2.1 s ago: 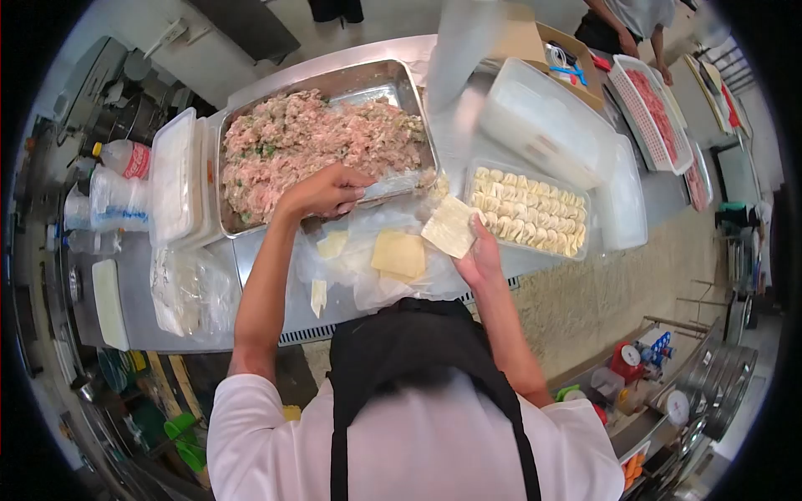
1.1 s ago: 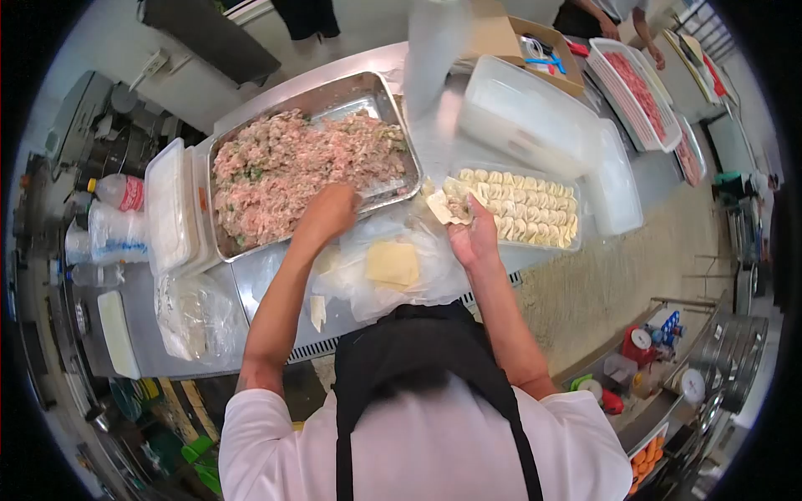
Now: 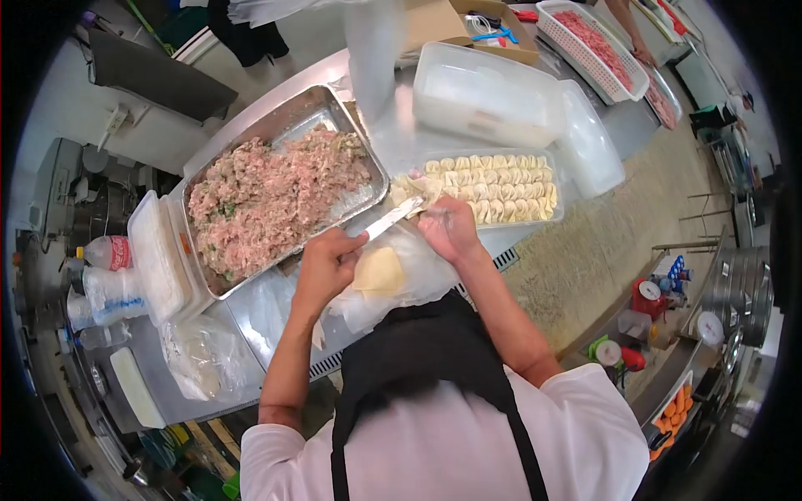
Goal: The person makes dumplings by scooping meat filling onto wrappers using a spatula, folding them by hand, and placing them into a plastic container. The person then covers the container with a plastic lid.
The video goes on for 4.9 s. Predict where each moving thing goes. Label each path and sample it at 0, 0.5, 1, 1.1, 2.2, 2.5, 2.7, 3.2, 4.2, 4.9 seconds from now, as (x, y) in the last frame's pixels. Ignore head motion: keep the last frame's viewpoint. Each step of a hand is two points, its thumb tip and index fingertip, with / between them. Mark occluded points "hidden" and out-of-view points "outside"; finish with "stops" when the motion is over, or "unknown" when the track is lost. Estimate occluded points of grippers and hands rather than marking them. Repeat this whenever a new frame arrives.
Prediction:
flat metal spatula: (386, 222) (352, 219) (358, 226) (359, 226) (354, 235) (355, 236) (355, 237) (352, 241) (353, 244) (300, 229)
dumpling wrapper: (416, 193) (459, 208) (561, 201) (559, 203) (547, 203) stops
left hand: (355, 253)/(368, 237) (314, 262)/(323, 239) (324, 266)/(331, 244) (326, 265)/(333, 243) (324, 272)/(331, 249) (324, 273)/(331, 250) (323, 274)/(330, 252) (324, 279)/(329, 254) (327, 280)/(331, 257) (290, 273)/(290, 251)
right hand: (432, 194)/(411, 176) (451, 203)/(449, 205) (557, 203)/(565, 198) (556, 208)/(563, 195) (550, 211)/(542, 199) (533, 222)/(520, 206) (528, 222)/(515, 203) (499, 230)/(483, 206) (428, 243)/(431, 207) (504, 195)/(505, 181)

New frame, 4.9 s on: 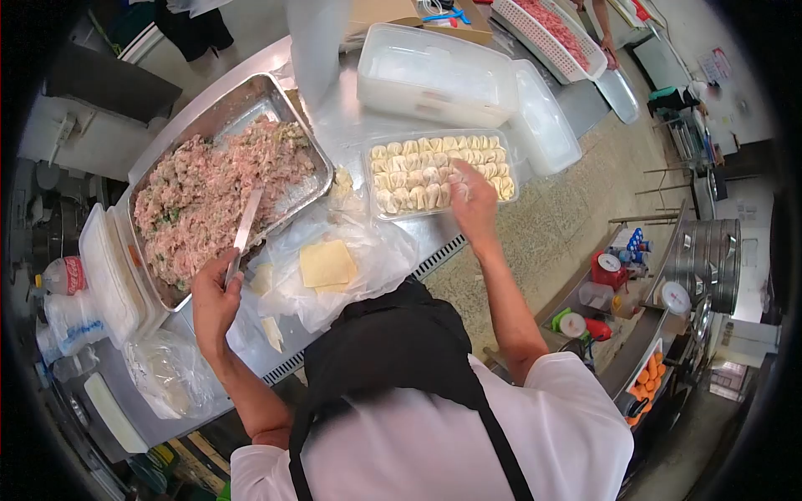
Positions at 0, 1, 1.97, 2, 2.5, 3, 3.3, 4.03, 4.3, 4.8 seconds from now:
clear plastic lid: (545, 118) (551, 116) (412, 205) (405, 206) (231, 188) (228, 200) (234, 196) (247, 195) (251, 190) (239, 202)
left hand: (238, 278)/(236, 255) (247, 269)/(244, 248) (328, 209)/(299, 170) (320, 208)/(293, 169) (153, 255)/(121, 241) (154, 272)/(122, 263) (157, 267)/(124, 257) (164, 261)/(131, 248) (169, 255)/(137, 237) (164, 270)/(132, 257)
right hand: (456, 178)/(457, 163) (574, 153)/(577, 161) (517, 197)/(509, 190) (522, 196)/(513, 190) (405, 240)/(409, 209) (404, 235)/(421, 199) (427, 225)/(450, 191) (469, 202)/(495, 181) (417, 219)/(432, 183) (398, 215)/(416, 179)

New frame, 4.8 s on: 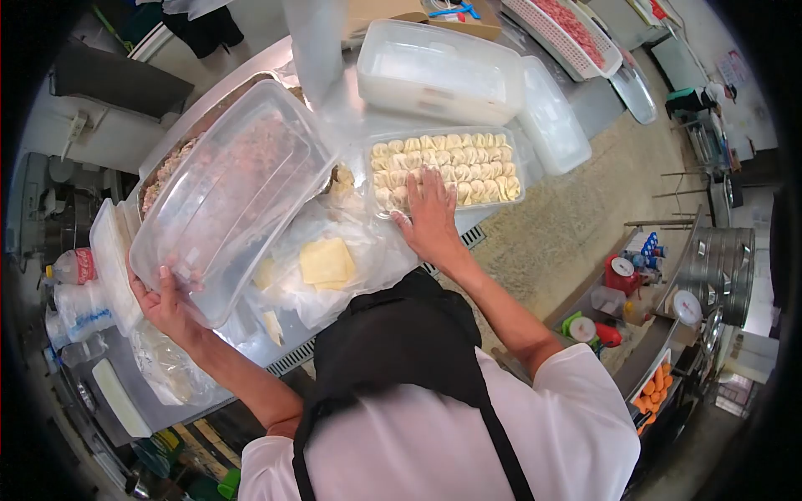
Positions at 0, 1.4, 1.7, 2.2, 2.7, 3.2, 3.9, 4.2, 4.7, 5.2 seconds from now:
clear plastic container of dumplings: (445, 170) (445, 170) (445, 170) (444, 173) (443, 181) (444, 187) (446, 175) (451, 182) stops
clear plastic lid: (233, 202) (419, 179) (454, 167) (443, 171) (442, 181) (444, 188) (444, 177) (448, 183) stops
left hand: (163, 265)/(134, 253) (342, 170)/(313, 132) (396, 156)/(375, 122) (372, 152)/(364, 145) (372, 135)/(367, 152) (373, 155)/(369, 175) (385, 119)/(377, 141) (386, 128)/(376, 144) (419, 127)/(397, 139) (394, 139)/(384, 146)
right hand: (396, 215)/(415, 177) (548, 149)/(518, 148) (557, 169)/(524, 162) (518, 164)/(520, 152) (520, 165)/(518, 171) (520, 176)/(516, 184) (520, 149)/(515, 161) (522, 165)/(518, 170) (523, 154)/(518, 170) (522, 170)/(516, 178)

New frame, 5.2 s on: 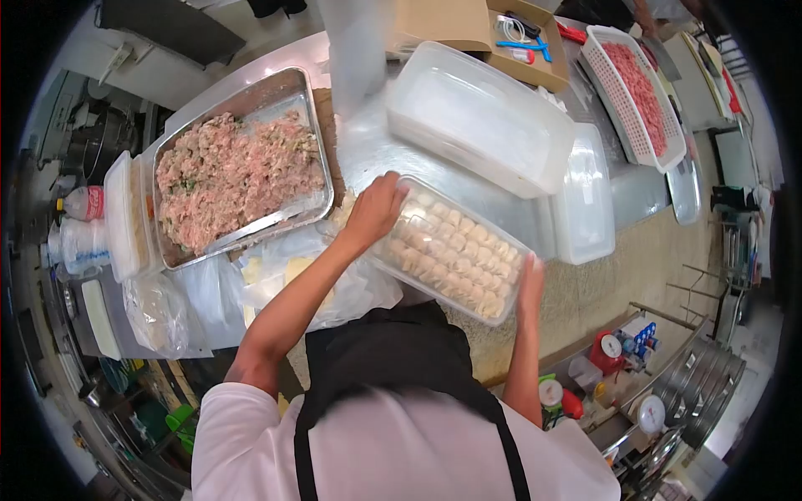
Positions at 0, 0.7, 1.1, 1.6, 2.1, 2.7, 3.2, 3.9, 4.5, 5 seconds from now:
clear plastic container of dumplings: (451, 252) (454, 282) (320, 273) (123, 295) (108, 229) stops
clear plastic lid: (451, 249) (461, 273) (328, 265) (123, 293) (106, 228) stops
left hand: (405, 187)/(395, 190) (384, 256)/(380, 236) (258, 315)/(263, 285) (133, 343)/(130, 325) (111, 312)/(113, 300) (170, 295)/(153, 278) (267, 327)/(266, 307) (267, 322)/(267, 310) (215, 238)/(218, 235) (222, 238)/(226, 233)
right hand: (531, 253)/(524, 256) (539, 309)/(527, 295) (450, 263)/(424, 227) (291, 280)/(294, 249) (254, 307)/(262, 285) (279, 332)/(283, 318) (379, 370)/(375, 356) (295, 338)/(294, 332) (295, 312)/(297, 306) (312, 318)/(315, 313)

